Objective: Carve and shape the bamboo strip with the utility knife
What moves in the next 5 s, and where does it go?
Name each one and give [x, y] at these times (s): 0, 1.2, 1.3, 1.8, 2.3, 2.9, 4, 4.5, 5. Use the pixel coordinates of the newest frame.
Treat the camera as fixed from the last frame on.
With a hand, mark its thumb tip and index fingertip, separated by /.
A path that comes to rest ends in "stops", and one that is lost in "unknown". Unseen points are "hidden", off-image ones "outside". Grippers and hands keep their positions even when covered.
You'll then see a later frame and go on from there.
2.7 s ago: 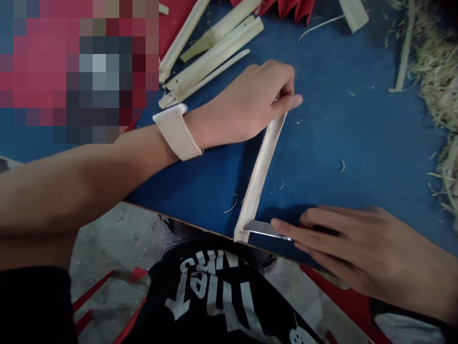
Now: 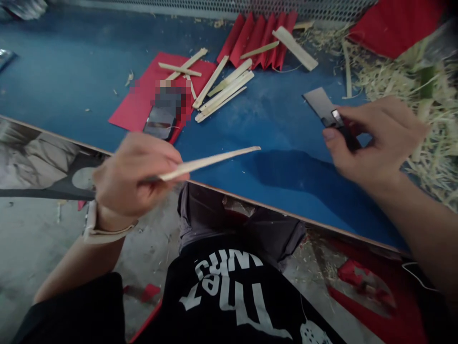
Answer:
pale split bamboo strip: [200, 163] [260, 148] [262, 146] [271, 152] [274, 151] [276, 136] [267, 134] [252, 131] [239, 136]
red and black utility knife: [336, 122] [348, 121] [348, 121] [356, 124] [345, 130] [344, 124] [349, 120] [344, 132] [317, 161]
left hand: [185, 167]/[182, 175] [217, 147]/[236, 153] [219, 148]/[241, 141] [258, 153]/[255, 155] [257, 150]/[254, 157] [259, 135]/[264, 140] [258, 135]/[262, 136] [271, 147]/[269, 149] [270, 152]/[273, 153]
right hand: [319, 128]/[321, 112] [316, 134]/[331, 112] [319, 131]/[327, 115] [337, 127]/[325, 121] [331, 128]/[321, 133] [334, 121]/[325, 129] [337, 116]/[327, 124] [333, 124]/[321, 140] [305, 158]/[313, 166]

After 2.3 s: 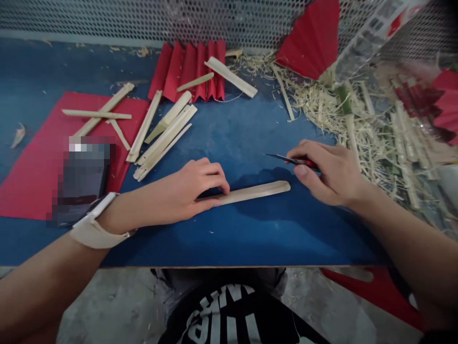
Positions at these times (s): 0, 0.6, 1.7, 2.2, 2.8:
pale split bamboo strip: [242, 195] [239, 177] [230, 174] [212, 176] [198, 190]
red and black utility knife: [302, 162] [299, 155] [303, 152] [302, 165] [286, 195]
left hand: [224, 197]/[223, 200] [221, 180]/[229, 177] [220, 177]/[226, 172] [237, 188]/[236, 185] [238, 198]/[242, 192]
right hand: [290, 165]/[281, 163] [291, 156]/[284, 159] [292, 152]/[284, 154] [291, 164]/[283, 169] [274, 198]/[284, 196]

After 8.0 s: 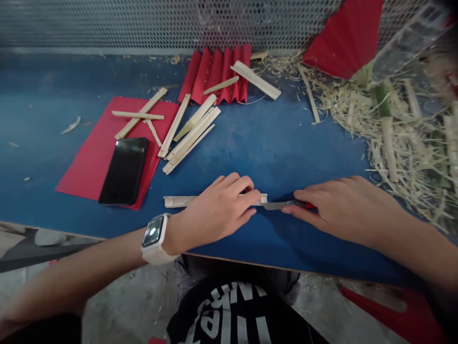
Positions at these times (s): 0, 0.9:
left hand: [252, 208]/[256, 203] [257, 196]/[256, 207]
right hand: [280, 205]/[303, 210] [284, 212]/[311, 222]

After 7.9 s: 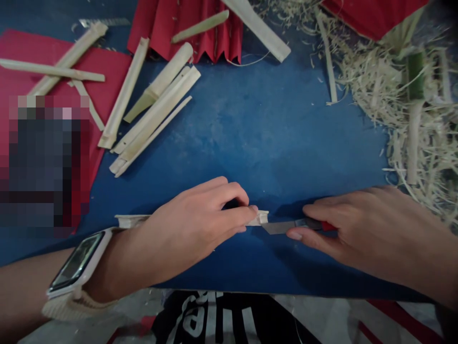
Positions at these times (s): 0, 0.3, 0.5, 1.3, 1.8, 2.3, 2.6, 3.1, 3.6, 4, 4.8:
red and black utility knife: [313, 225] [310, 228] [312, 226] [310, 222] [308, 221] [307, 217] [306, 212] [313, 213] [310, 223] [311, 223] [308, 212]
right hand: [285, 226]/[305, 222] [282, 227]/[312, 232] [280, 227]/[324, 235] [276, 220]/[322, 232] [279, 226]/[320, 230] [282, 223]/[320, 226] [277, 222]/[318, 217] [286, 220]/[314, 214] [279, 230]/[312, 225] [288, 229]/[330, 234] [284, 224]/[318, 213]

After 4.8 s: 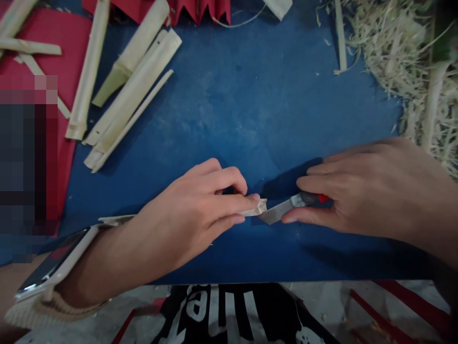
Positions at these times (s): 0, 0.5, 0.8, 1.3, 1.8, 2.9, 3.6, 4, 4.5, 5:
red and black utility knife: [311, 199] [309, 199] [312, 218] [316, 221] [307, 228] [304, 231] [299, 228] [302, 217] [299, 219] [303, 218]
left hand: [247, 202]/[255, 213] [247, 204]/[254, 211] [243, 204]/[253, 210] [245, 204]/[254, 210] [246, 204]/[250, 202] [244, 204]/[253, 206] [242, 200]/[252, 204] [242, 201]/[254, 206] [253, 215]/[252, 201] [253, 207]/[251, 196]
right hand: [285, 214]/[320, 199] [280, 217]/[318, 201] [277, 222]/[328, 230] [284, 224]/[335, 235] [279, 229]/[320, 243] [277, 232]/[314, 245] [268, 221]/[319, 250] [269, 218]/[317, 228] [266, 213]/[315, 233] [273, 219]/[326, 239]

